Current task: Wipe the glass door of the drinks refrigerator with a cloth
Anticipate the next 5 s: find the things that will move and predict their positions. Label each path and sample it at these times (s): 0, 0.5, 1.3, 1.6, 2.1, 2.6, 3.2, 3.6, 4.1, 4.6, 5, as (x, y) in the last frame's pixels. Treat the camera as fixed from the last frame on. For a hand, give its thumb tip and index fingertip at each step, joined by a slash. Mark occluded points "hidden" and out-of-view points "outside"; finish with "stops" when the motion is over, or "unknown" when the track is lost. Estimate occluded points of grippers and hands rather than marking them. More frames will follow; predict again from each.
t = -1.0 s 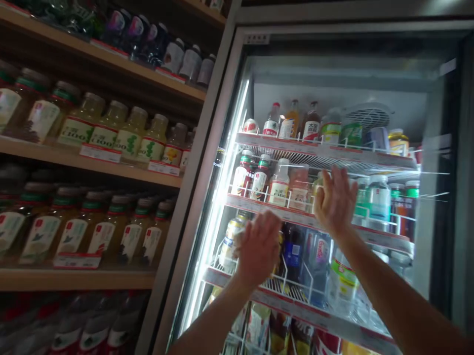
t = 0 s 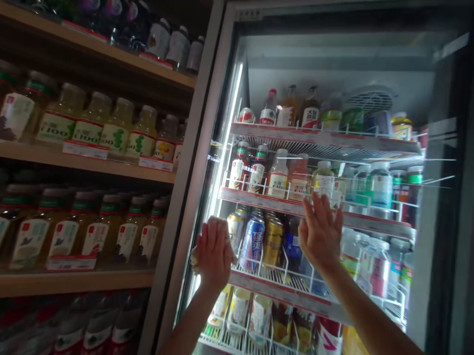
small beige cleaning cloth: (210, 245) (246, 223) (312, 216) (303, 167) (359, 148) (408, 187) (368, 274) (361, 310) (298, 227) (329, 262) (335, 212)
left hand: (237, 254)/(238, 235) (266, 226)/(271, 206) (329, 216)/(342, 198) (329, 176)/(337, 154) (377, 146)/(394, 127) (440, 204)/(468, 194) (389, 292)/(414, 282) (382, 325)/(410, 320) (326, 252)/(339, 233) (338, 260)/(362, 247) (351, 217)/(370, 203)
right hand: (304, 220)/(307, 197) (350, 221)/(357, 197) (394, 217)/(406, 191) (425, 189)/(439, 161) (465, 157)/outside outside (439, 224)/(470, 198) (438, 235)/(462, 211) (396, 262)/(408, 240) stops

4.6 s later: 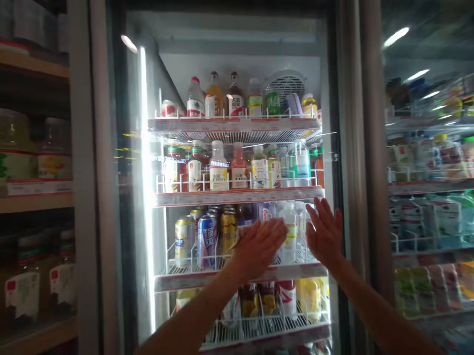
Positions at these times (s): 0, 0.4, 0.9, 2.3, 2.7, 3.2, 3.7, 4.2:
small beige cleaning cloth: (256, 241) (256, 195) (236, 149) (148, 153) (166, 177) (154, 202) (182, 222) (196, 275)
left hand: (265, 236)/(278, 219) (269, 196)/(280, 180) (258, 152)/(260, 133) (172, 148)/(165, 129) (185, 171)/(181, 151) (190, 197)/(181, 175) (202, 221)/(198, 198) (209, 273)/(217, 254)
right hand: (307, 223)/(306, 204) (307, 222)/(306, 204) (298, 174)/(300, 153) (293, 163)/(293, 147) stops

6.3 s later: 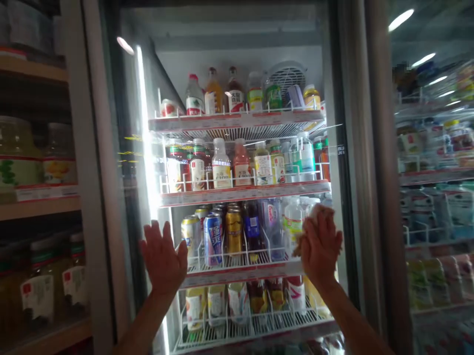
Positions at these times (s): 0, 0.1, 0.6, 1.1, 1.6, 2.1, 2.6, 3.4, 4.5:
small beige cleaning cloth: (315, 229) (305, 225) (283, 230) (273, 232) (330, 193) (310, 175) (262, 189) (293, 149) (280, 111)
left hand: (183, 240)/(167, 223) (190, 239)/(179, 222) (210, 238)/(203, 220) stops
right hand: (291, 235)/(291, 217) (282, 238)/(283, 218) (277, 242)/(274, 223) (272, 236)/(267, 217) (305, 203)/(318, 181) (291, 187)/(297, 161) (266, 192)/(261, 170) (285, 154)/(283, 132) (278, 115)/(272, 94)

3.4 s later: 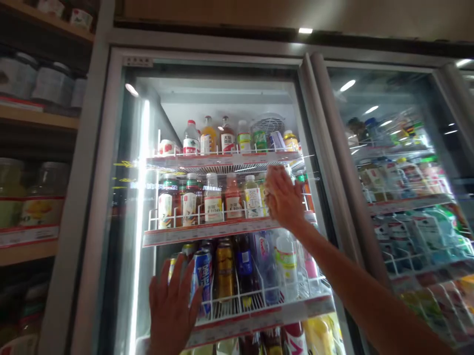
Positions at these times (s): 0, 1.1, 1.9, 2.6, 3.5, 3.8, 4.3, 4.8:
small beige cleaning cloth: (280, 187) (267, 156) (241, 152) (172, 164) (251, 227) (260, 233) (274, 250) (297, 259)
left hand: (194, 285)/(194, 265) (182, 227)/(175, 205) (163, 217)/(154, 198) (103, 227)/(89, 207) (196, 243)/(189, 219) (201, 255)/(194, 232) unknown
right hand: (274, 192)/(270, 173) (265, 159)/(260, 143) (223, 174)/(220, 155) (158, 190)/(146, 173) (251, 234)/(235, 221) (255, 250)/(244, 232) (268, 263)/(261, 243) (285, 272)/(286, 252)

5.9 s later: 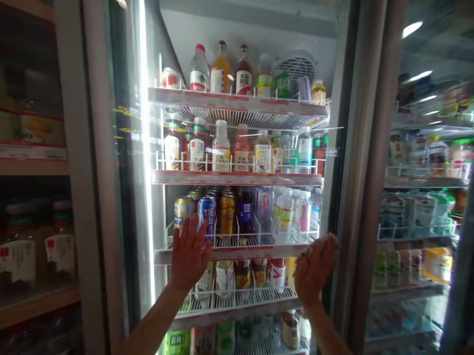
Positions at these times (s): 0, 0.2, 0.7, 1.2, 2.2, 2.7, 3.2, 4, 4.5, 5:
small beige cleaning cloth: (317, 255) (288, 250) (257, 233) (285, 207) (315, 171) (310, 151) (315, 127) (320, 75) (251, 82) (204, 88)
left hand: (208, 241)/(207, 223) (208, 242)/(206, 225) (207, 245)/(205, 225) (202, 246)/(204, 226) (206, 187)/(200, 163) unknown
right hand: (297, 260)/(310, 246) (277, 258)/(277, 240) (253, 246)/(247, 228) (270, 221)/(270, 203) (300, 181)/(302, 160) (301, 162)/(301, 142) (302, 137)/(300, 117) (294, 86)/(294, 67) (244, 99)/(235, 79) (197, 107)/(181, 87)

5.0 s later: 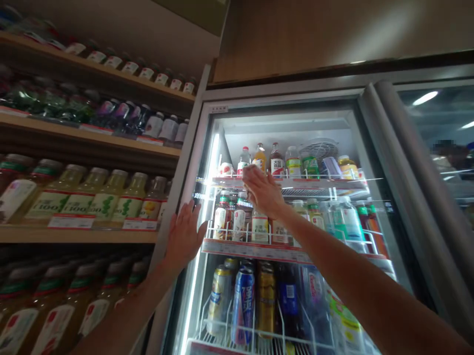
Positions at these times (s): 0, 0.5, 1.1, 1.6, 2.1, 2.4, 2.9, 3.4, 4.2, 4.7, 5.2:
small beige cleaning cloth: (254, 179) (213, 189) (245, 252) (281, 325) (300, 331) (311, 335) outside outside outside (392, 315) (360, 314)
left hand: (204, 221)/(200, 206) (176, 233)/(171, 216) (194, 282)/(192, 257) (238, 314)/(223, 283) (239, 342)/(228, 304) (238, 351)/(227, 310) outside/(226, 321) outside/(231, 343) outside/(242, 330) (261, 354)/(254, 314) (263, 330)/(257, 296)
right hand: (248, 192)/(238, 180) (209, 206)/(201, 194) (235, 277)/(224, 260) (289, 312)/(272, 285) unknown

